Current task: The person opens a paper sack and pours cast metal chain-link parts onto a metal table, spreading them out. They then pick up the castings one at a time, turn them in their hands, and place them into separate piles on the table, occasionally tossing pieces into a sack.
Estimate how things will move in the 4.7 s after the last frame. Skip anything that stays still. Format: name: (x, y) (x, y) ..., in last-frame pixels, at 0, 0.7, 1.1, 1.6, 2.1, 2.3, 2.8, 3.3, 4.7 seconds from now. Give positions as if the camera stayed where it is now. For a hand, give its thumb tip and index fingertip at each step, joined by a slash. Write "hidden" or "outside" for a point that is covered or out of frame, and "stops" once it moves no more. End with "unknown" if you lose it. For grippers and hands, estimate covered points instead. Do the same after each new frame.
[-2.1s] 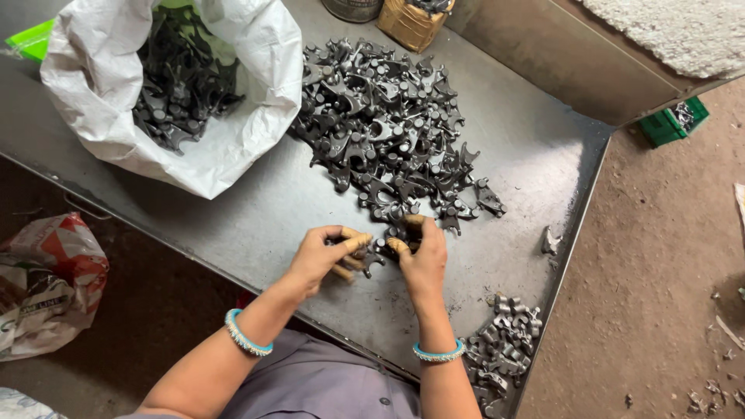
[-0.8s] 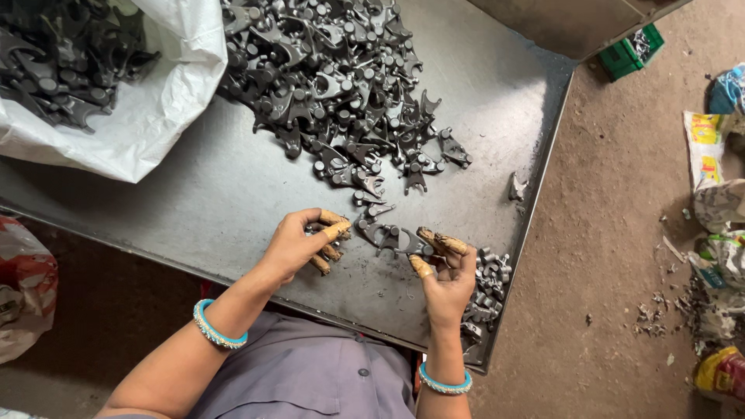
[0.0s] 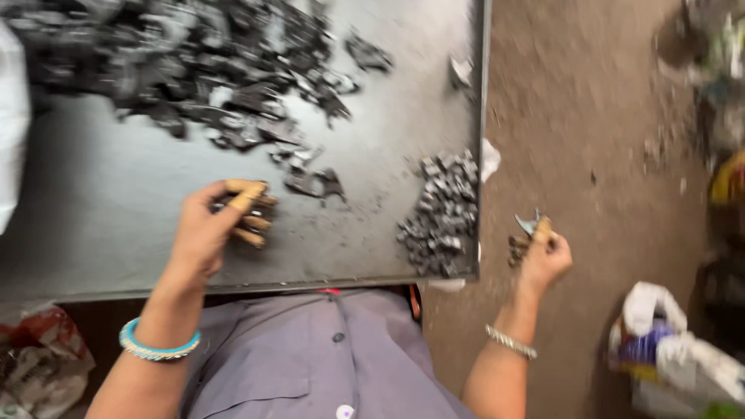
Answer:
handful of forked metal castings: (236, 212) (212, 220) (219, 223) (261, 205) (282, 186) (297, 192) (268, 188) (293, 202) (282, 189)
forked metal casting: (328, 184) (328, 184) (328, 184) (328, 184) (349, 173) (386, 169) hidden hidden hidden
forked metal casting: (302, 185) (302, 185) (302, 185) (302, 185) (302, 185) (302, 185) (323, 182) (367, 191) hidden
forked metal casting: (303, 159) (303, 159) (303, 159) (303, 159) (303, 159) (303, 159) (303, 159) (303, 159) (316, 182)
left hand: (251, 194)/(261, 188) (223, 200)/(233, 195) (231, 200)/(242, 195) (291, 198)/(280, 168) (311, 182)/(298, 163) (319, 183)/(314, 166) (274, 168)/(284, 162) (292, 179)/(306, 175) (279, 156)/(284, 137)
right hand: (538, 217)/(533, 228) (400, 249)/(419, 235) (412, 250)/(422, 243) (473, 191)/(490, 180) (351, 181)/(355, 159) (382, 174)/(383, 156) (335, 195)/(352, 169) (391, 182)/(382, 162) (320, 182)/(332, 171)

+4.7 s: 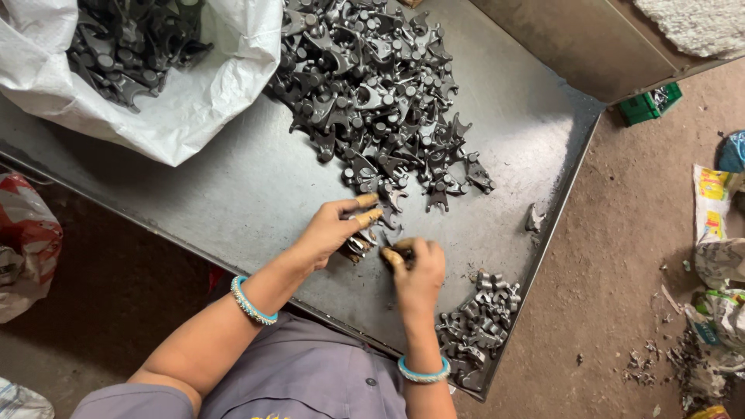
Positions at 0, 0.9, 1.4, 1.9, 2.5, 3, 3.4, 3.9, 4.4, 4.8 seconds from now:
handful of forked metal castings: (359, 241) (345, 237) (366, 261) (148, 20) hidden hidden hidden hidden hidden hidden
forked metal casting: (390, 216) (398, 243) (399, 248) hidden hidden hidden hidden hidden hidden hidden
forked metal casting: hidden hidden hidden (390, 200) (405, 247) (433, 257) (415, 262) hidden hidden hidden
handful of forked metal castings: hidden hidden hidden hidden hidden (384, 234) (386, 255) (388, 248) (337, 221) (357, 232)
forked metal casting: hidden hidden hidden hidden (401, 194) (401, 194) (401, 194) (401, 194) (388, 199) (436, 228)
left hand: (374, 216)/(380, 203) (351, 204)/(368, 219) (378, 229)/(389, 240) (105, 40)/(194, 37) (360, 199)/(361, 157) (390, 231)/(390, 198) (399, 243)/(401, 243) (377, 223)/(386, 236) (336, 191)/(351, 197) (361, 203)/(377, 208)
right hand: (389, 250)/(403, 247) (395, 255)/(401, 234) (401, 256)/(410, 236) (387, 212)/(389, 183) (397, 262)/(411, 239) (420, 273)/(445, 251) (429, 272)/(439, 250) (409, 258)/(414, 247) (387, 206)/(391, 189) (450, 229)/(448, 214)

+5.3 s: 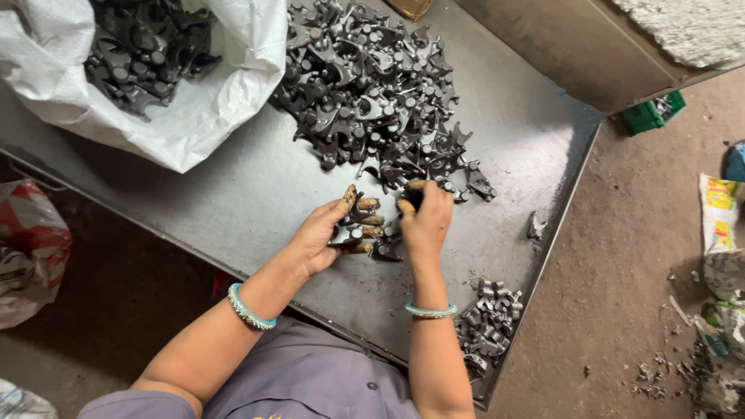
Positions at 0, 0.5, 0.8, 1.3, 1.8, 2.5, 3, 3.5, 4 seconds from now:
handful of forked metal castings: (349, 230) (351, 234) (338, 229) (345, 232) (346, 236) (370, 265) hidden hidden hidden
forked metal casting: (412, 199) (394, 226) hidden hidden hidden hidden hidden hidden hidden
forked metal casting: hidden (438, 204) (423, 237) (454, 254) hidden hidden hidden hidden hidden
forked metal casting: hidden hidden (437, 205) (437, 205) (437, 205) (437, 205) (441, 204) (431, 245) (369, 232)
left hand: (349, 197)/(369, 202) (348, 196)/(364, 207) (336, 196)/(349, 205) (346, 197)/(359, 210) (348, 195)/(365, 213) (370, 222)/(393, 241) (142, 56)/(202, 39) (408, 250)/(409, 233) (369, 198)/(384, 207)
right hand: (400, 202)/(417, 187) (403, 234)/(401, 212) (415, 245)/(423, 228) (463, 260)/(473, 243) (394, 256)/(409, 235) (408, 241)/(418, 227) (430, 203)/(444, 194) (446, 254)/(462, 233) (399, 242)/(399, 219)

